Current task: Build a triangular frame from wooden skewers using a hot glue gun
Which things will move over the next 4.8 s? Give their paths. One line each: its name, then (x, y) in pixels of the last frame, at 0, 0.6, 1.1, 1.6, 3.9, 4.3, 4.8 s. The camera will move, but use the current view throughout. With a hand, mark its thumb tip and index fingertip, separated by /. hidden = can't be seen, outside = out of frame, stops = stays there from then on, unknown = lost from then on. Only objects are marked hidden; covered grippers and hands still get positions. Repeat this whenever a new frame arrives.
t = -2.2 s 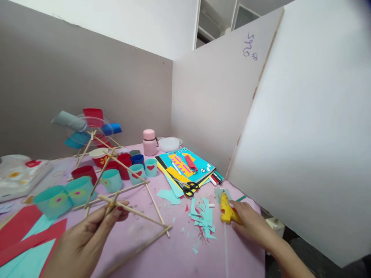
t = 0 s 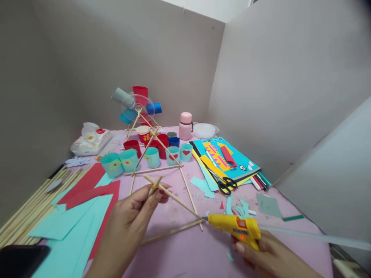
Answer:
yellow hot glue gun: (240, 227) (235, 224) stops
left hand: (162, 195)/(166, 198) (160, 193)/(163, 193) (163, 193)/(168, 196) (163, 194)/(169, 196) (164, 195)/(169, 194) (163, 194)/(169, 197) (164, 193)/(171, 192)
right hand: (236, 244)/(235, 253) (232, 239)/(234, 249) (230, 242)/(233, 251) stops

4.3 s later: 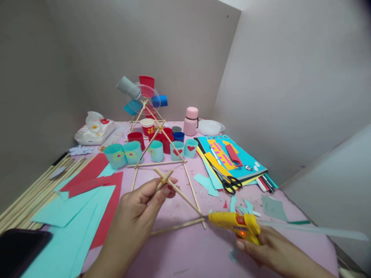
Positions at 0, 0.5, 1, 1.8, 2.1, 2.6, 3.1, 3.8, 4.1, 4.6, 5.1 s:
yellow hot glue gun: (240, 223) (240, 225) (246, 224) (226, 210) (218, 208) (239, 222) (159, 250) (154, 244) stops
left hand: (169, 189)/(175, 192) (170, 188)/(177, 186) (169, 188)/(175, 189) (170, 189)/(174, 193) (171, 189)/(175, 194) (172, 191)/(178, 194) (173, 192)/(179, 192) (176, 187)/(182, 191) (179, 187)/(186, 190) stops
right hand: (235, 241)/(239, 249) (235, 242)/(242, 251) (239, 240)/(243, 251) (214, 220)/(208, 213) (203, 219)/(201, 212) (216, 236)/(211, 226) outside (140, 268)/(140, 270) (141, 269)/(142, 276) (145, 273)/outside (144, 277)/(142, 276)

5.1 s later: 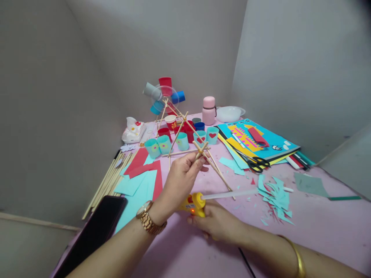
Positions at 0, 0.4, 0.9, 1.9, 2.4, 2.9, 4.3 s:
yellow hot glue gun: (194, 205) (194, 204) (195, 203) (198, 201) (201, 204) (218, 205) (200, 203)
left hand: (207, 158)/(214, 162) (207, 157)/(213, 161) (207, 158)/(213, 162) (205, 158)/(211, 162) (202, 158)/(208, 160) (202, 157)/(205, 158) (202, 156)/(206, 158)
right hand: (191, 221)/(189, 221) (191, 220)/(191, 222) (190, 218)/(187, 219) (191, 217)/(194, 220) (194, 218)/(200, 223) (213, 223)/(212, 227) (192, 218)/(188, 219)

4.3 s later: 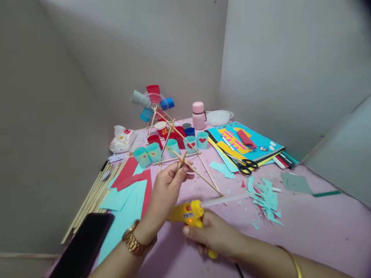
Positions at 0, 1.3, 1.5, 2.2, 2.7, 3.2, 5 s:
yellow hot glue gun: (190, 214) (312, 204) stops
triangular wooden skewer frame: (185, 168) (186, 173) (186, 173) (186, 176) stops
left hand: (189, 166)/(194, 166) (190, 170)/(194, 169) (191, 171)/(196, 170) (162, 211)/(166, 209) (161, 211)/(166, 210) stops
right hand: (182, 231)/(179, 233) (215, 192)/(210, 185) (215, 193)/(213, 198) (217, 193)/(213, 202) (217, 194)/(210, 200) (216, 194)/(213, 202) (217, 195)/(209, 199)

